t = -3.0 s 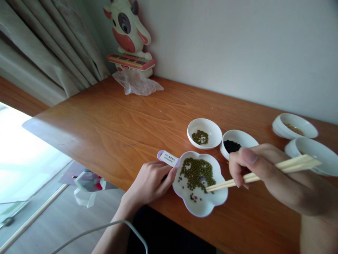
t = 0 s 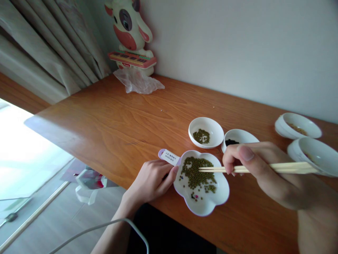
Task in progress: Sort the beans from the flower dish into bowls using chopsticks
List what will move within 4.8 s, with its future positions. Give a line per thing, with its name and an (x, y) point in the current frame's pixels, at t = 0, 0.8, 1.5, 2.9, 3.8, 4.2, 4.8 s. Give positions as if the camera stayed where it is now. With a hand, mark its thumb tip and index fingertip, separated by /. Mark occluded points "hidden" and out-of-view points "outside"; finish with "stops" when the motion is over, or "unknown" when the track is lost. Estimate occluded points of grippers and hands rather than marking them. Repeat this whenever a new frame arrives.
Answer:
pair of wooden chopsticks: (255, 169) (257, 168) (253, 169) (254, 168) (266, 167) (277, 144) (274, 171)
right hand: (235, 155)/(233, 176) (243, 152)/(234, 176) (240, 154)/(233, 178) (246, 151)/(234, 176) (289, 147)/(250, 175) outside/(263, 150) (271, 155)/(252, 183)

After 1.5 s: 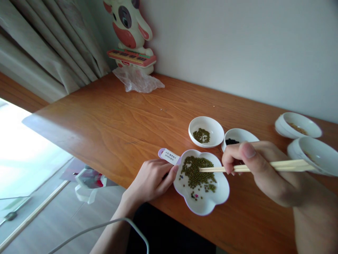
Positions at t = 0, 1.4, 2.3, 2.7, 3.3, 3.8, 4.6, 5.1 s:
pair of wooden chopsticks: (254, 168) (255, 167) (267, 166) (278, 143) (275, 170) (281, 175) (268, 172) (254, 175)
right hand: (241, 152)/(233, 177) (247, 150)/(234, 176) (290, 145)/(251, 174) outside/(264, 149) (273, 154)/(253, 182) (260, 154)/(260, 186) (252, 152)/(246, 182) (236, 159)/(246, 185)

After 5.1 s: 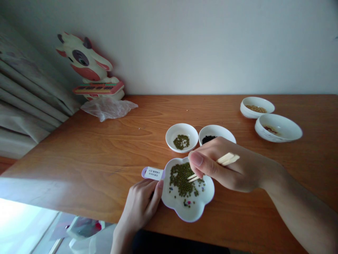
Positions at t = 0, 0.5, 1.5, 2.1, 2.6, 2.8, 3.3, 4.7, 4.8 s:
pair of wooden chopsticks: (211, 169) (211, 167) (211, 167) (210, 166) (209, 165) (210, 163) (244, 128) (205, 161) (205, 162)
right hand: (192, 161)/(212, 180) (192, 158)/(208, 178) (193, 158)/(207, 179) (193, 156)/(206, 178) (193, 153)/(205, 177) (194, 151)/(203, 175) (275, 91)/(225, 132) (195, 149)/(200, 173) (196, 149)/(201, 174)

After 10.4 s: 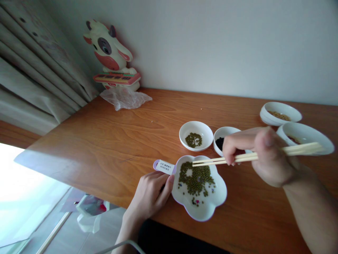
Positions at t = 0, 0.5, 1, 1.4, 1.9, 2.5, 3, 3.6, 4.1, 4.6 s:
pair of wooden chopsticks: (252, 157) (270, 136) (252, 158) (249, 157) (241, 158) stops
right hand: (265, 136)/(236, 170) (317, 102)/(247, 139) (248, 140)/(236, 171) (236, 139)/(237, 170) (230, 142)/(230, 170) (229, 141)/(230, 169) (229, 142)/(229, 170) (231, 140)/(231, 169) (230, 141)/(229, 170) (233, 139)/(229, 170)

